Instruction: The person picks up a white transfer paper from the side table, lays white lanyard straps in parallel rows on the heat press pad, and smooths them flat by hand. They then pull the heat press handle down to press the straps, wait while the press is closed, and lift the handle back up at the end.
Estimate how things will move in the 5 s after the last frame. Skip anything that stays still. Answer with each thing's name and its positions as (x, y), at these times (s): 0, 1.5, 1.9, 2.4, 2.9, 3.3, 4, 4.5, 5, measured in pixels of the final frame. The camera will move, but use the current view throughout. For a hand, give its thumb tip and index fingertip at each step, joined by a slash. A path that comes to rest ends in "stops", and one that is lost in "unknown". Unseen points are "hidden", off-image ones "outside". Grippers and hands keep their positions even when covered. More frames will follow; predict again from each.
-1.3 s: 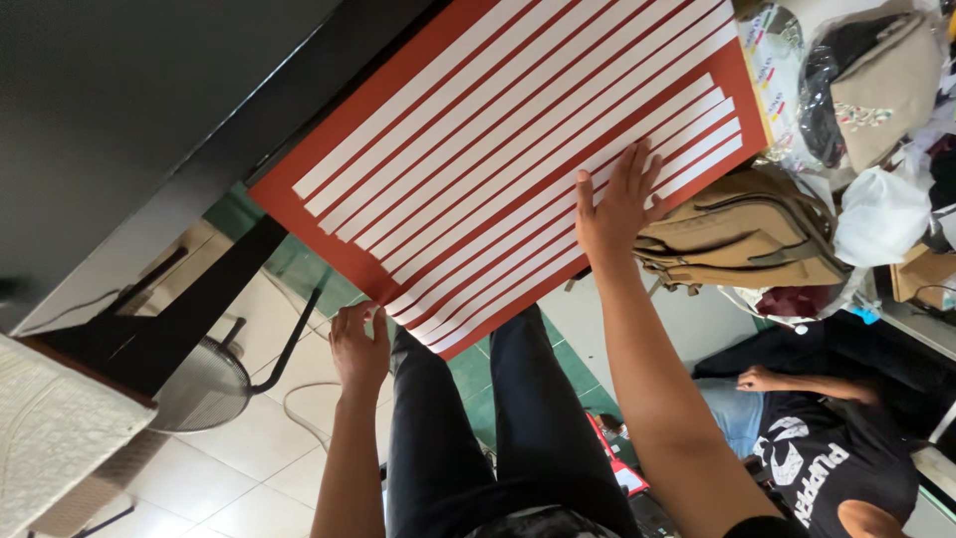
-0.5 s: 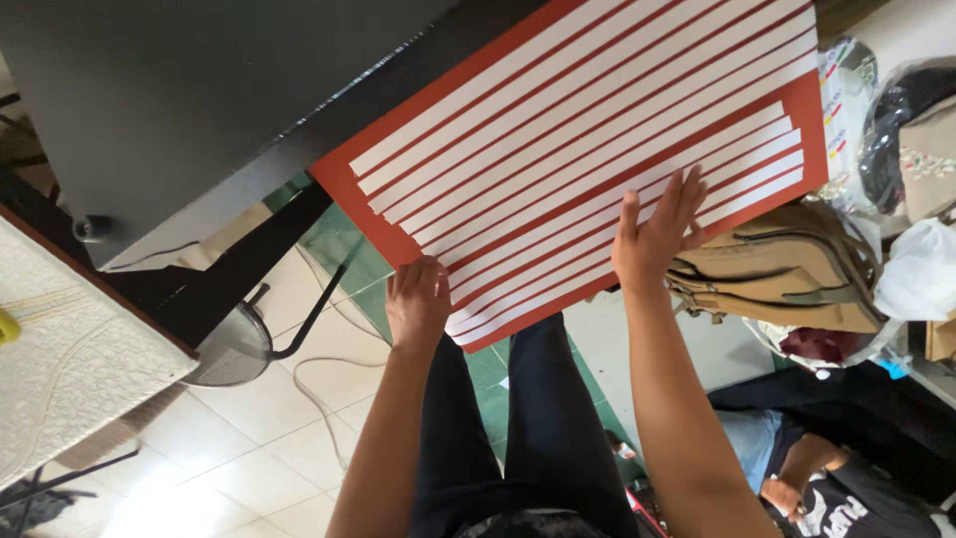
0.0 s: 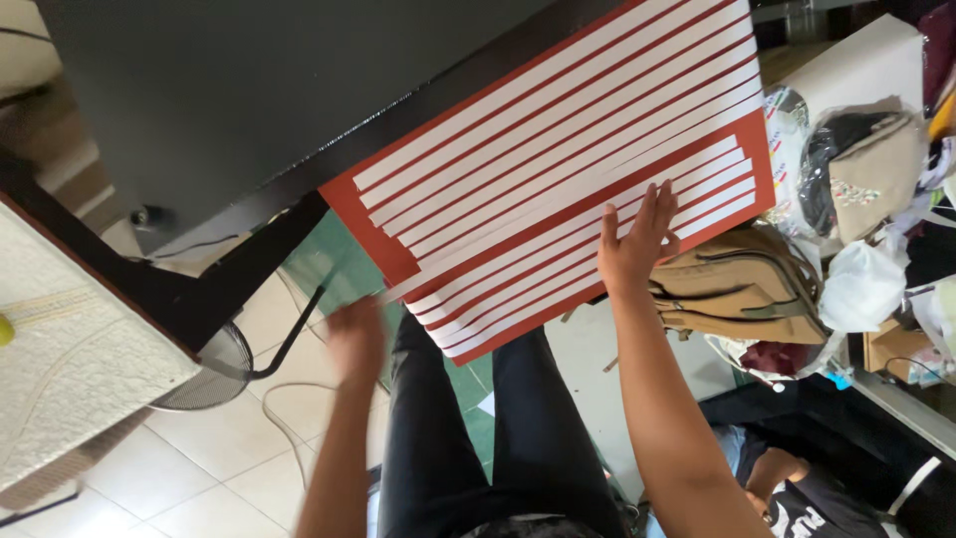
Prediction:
white lanyard strap: (568, 194) (560, 210) (547, 224) (547, 224) (561, 211) stops
white lanyard strap: (583, 170) (583, 170) (583, 170) (583, 170) (583, 170) (601, 170) (565, 194) (591, 186) (577, 194)
left hand: (375, 309)/(375, 301) (369, 316)/(364, 313) (355, 326)/(351, 324) (360, 327)/(355, 324) (400, 297)/(397, 289) (427, 277)/(424, 263) (338, 317)/(336, 312) (300, 344)/(298, 336) (418, 292)/(411, 277)
right hand: (608, 207)/(654, 185) (570, 217)/(610, 187) (574, 210)/(612, 182) (603, 191)/(654, 165) (603, 189)/(658, 162) (616, 190)/(679, 169) (599, 201)/(649, 175) (528, 234)/(563, 197) (492, 259)/(526, 221)

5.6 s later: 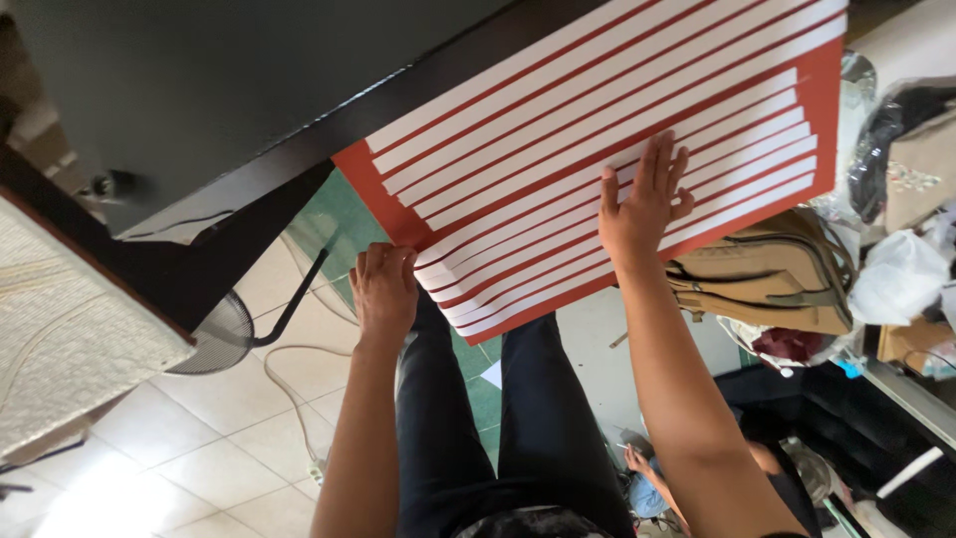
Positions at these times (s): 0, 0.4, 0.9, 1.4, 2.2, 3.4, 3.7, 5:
white lanyard strap: (633, 129) (633, 129) (633, 129) (633, 129) (628, 125) (587, 145) (589, 147) (579, 156)
left hand: (412, 258)/(409, 252) (412, 266)/(409, 261) (430, 272)/(429, 270) (433, 269)/(431, 269) (438, 223)/(432, 225) (410, 253)/(395, 233) (414, 243)/(411, 234) (394, 235)/(388, 227)
right hand: (606, 169)/(655, 138) (600, 177)/(656, 143) (576, 203)/(626, 170) (581, 201)/(630, 167) (619, 183)/(674, 154) (538, 184)/(583, 147) (537, 190)/(578, 155) (602, 151)/(648, 119)

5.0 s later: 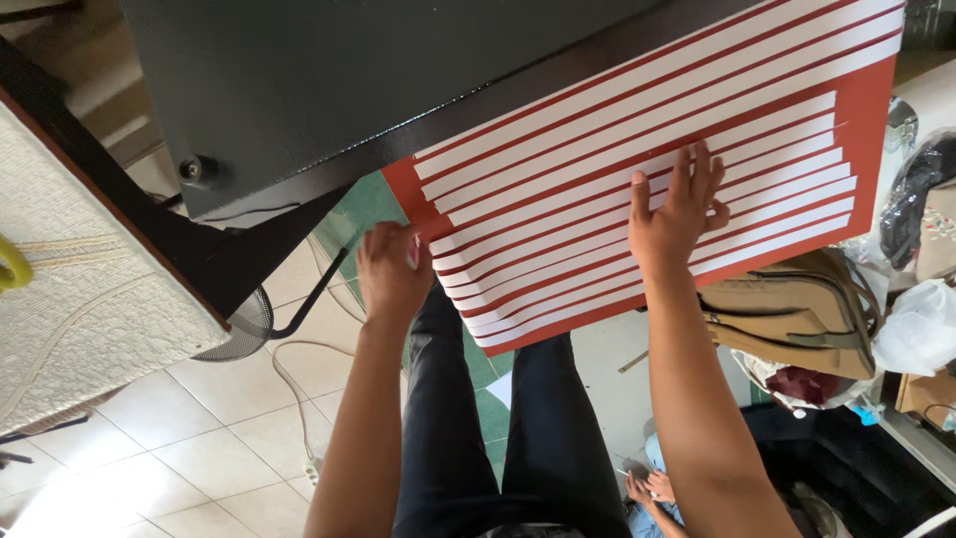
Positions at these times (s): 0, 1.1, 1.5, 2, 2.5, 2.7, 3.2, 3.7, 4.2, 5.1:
white lanyard strap: (669, 133) (630, 154) (648, 149) (643, 141) (627, 148) (627, 146) (635, 154) (629, 152) (627, 154) (649, 152)
left hand: (424, 241)/(418, 233) (395, 259)/(397, 261) (257, 321)/(239, 320) (448, 239)/(439, 224) (409, 235)/(407, 232) (426, 237)/(417, 226) (443, 238)/(443, 208) (430, 243)/(426, 213) (430, 251)/(421, 228) (453, 242)/(448, 221)
right hand: (637, 176)/(684, 148) (677, 157)/(705, 140) (633, 161)/(681, 124) (579, 178)/(622, 147) (567, 193)/(608, 156) (576, 192)/(620, 156) (685, 151)/(733, 131) (684, 147)/(733, 112) (689, 165)/(735, 138) (688, 162)/(736, 138)

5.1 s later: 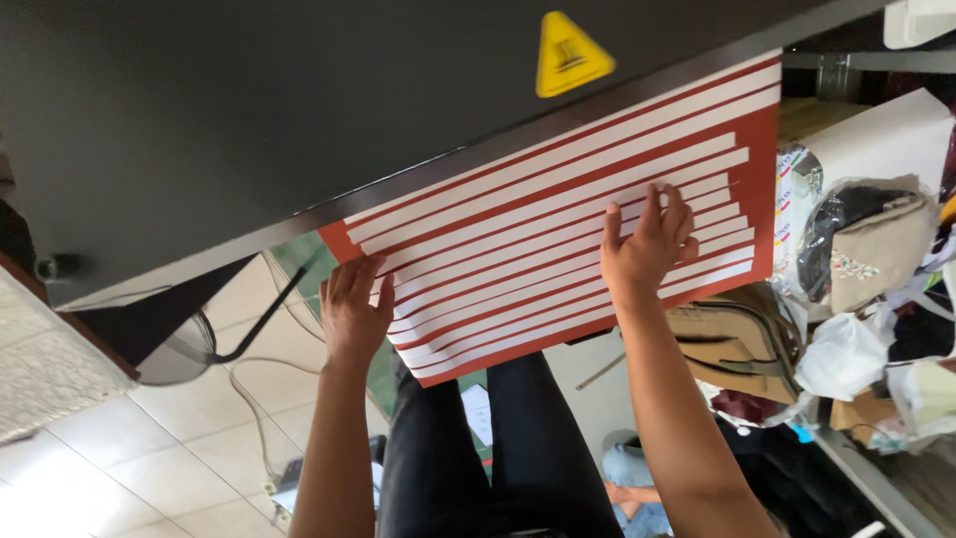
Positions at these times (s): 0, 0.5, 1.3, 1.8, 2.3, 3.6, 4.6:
white lanyard strap: (556, 208) (523, 210) stops
white lanyard strap: (568, 173) (569, 174) (564, 175) (562, 174) (552, 180) (544, 182) (538, 190)
left hand: (387, 278)/(381, 259) (385, 252)/(378, 244) (382, 251)/(379, 250) (375, 255)/(372, 255) (287, 311)/(276, 299) (405, 270)/(398, 250) (357, 250)/(349, 246)
right hand: (612, 206)/(655, 185) (639, 172)/(689, 151) (622, 173)/(672, 152) (605, 188)/(651, 165) (522, 213)/(552, 172) (510, 229)/(533, 189) (611, 168)/(669, 143)

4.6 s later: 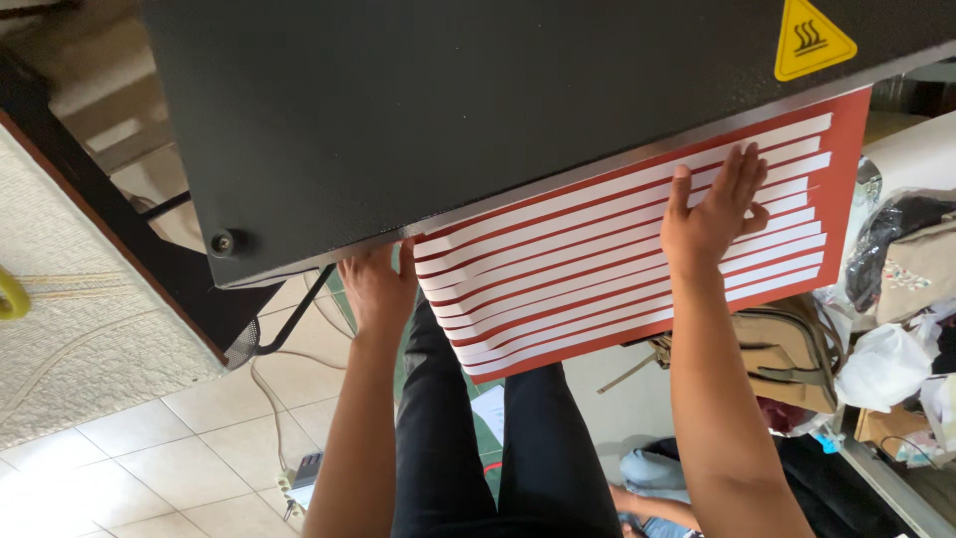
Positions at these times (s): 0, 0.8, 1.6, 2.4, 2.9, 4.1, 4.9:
white lanyard strap: (630, 164) hidden (612, 173) stops
left hand: (413, 244)/(403, 240) (332, 265)/(327, 284) (421, 246)/(412, 241) (331, 269)/(324, 266) (447, 238)/(429, 240) (436, 220)/(421, 206) (376, 229)/(366, 222)
right hand: (678, 169)/(737, 146) (605, 193)/(648, 160) (592, 227)/(586, 214) (656, 166)/(711, 134) (605, 186)/(656, 161) (650, 166)/(702, 136) (665, 147)/(711, 122)

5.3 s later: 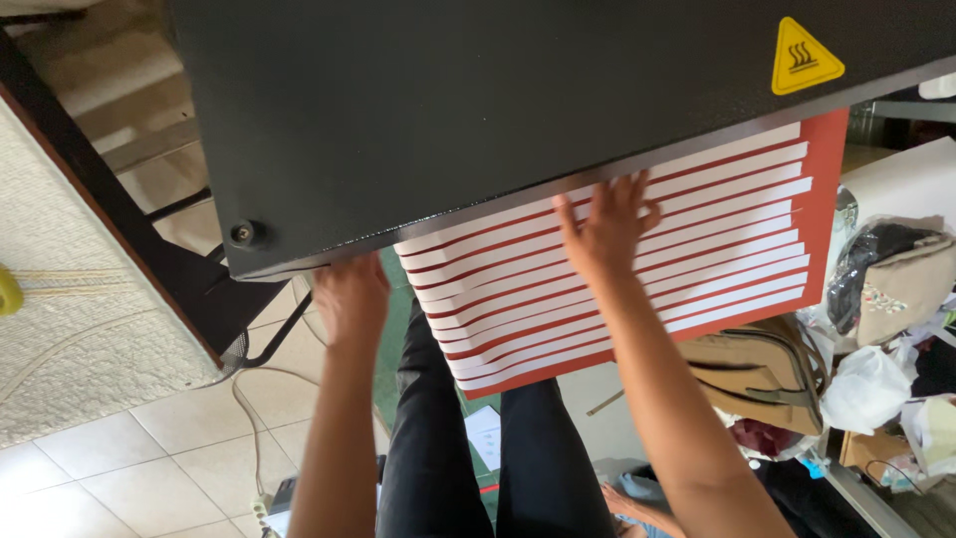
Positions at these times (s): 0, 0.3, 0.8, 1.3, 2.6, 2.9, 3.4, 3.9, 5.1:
left hand: (370, 255)/(368, 265) (407, 250)/(399, 246) (399, 254)/(398, 244) (443, 236)/(435, 226) (308, 242)/(294, 231) (400, 242)/(396, 232) (456, 208)/(455, 205) (423, 215)/(420, 208) (403, 224)/(391, 222)
right hand: (556, 200)/(594, 176) (559, 206)/(596, 178) (505, 234)/(544, 205) (623, 188)/(664, 156) (636, 173)/(644, 152) (513, 217)/(531, 189) (502, 222)/(519, 205) (658, 158)/(685, 131) (694, 178)/(748, 155)

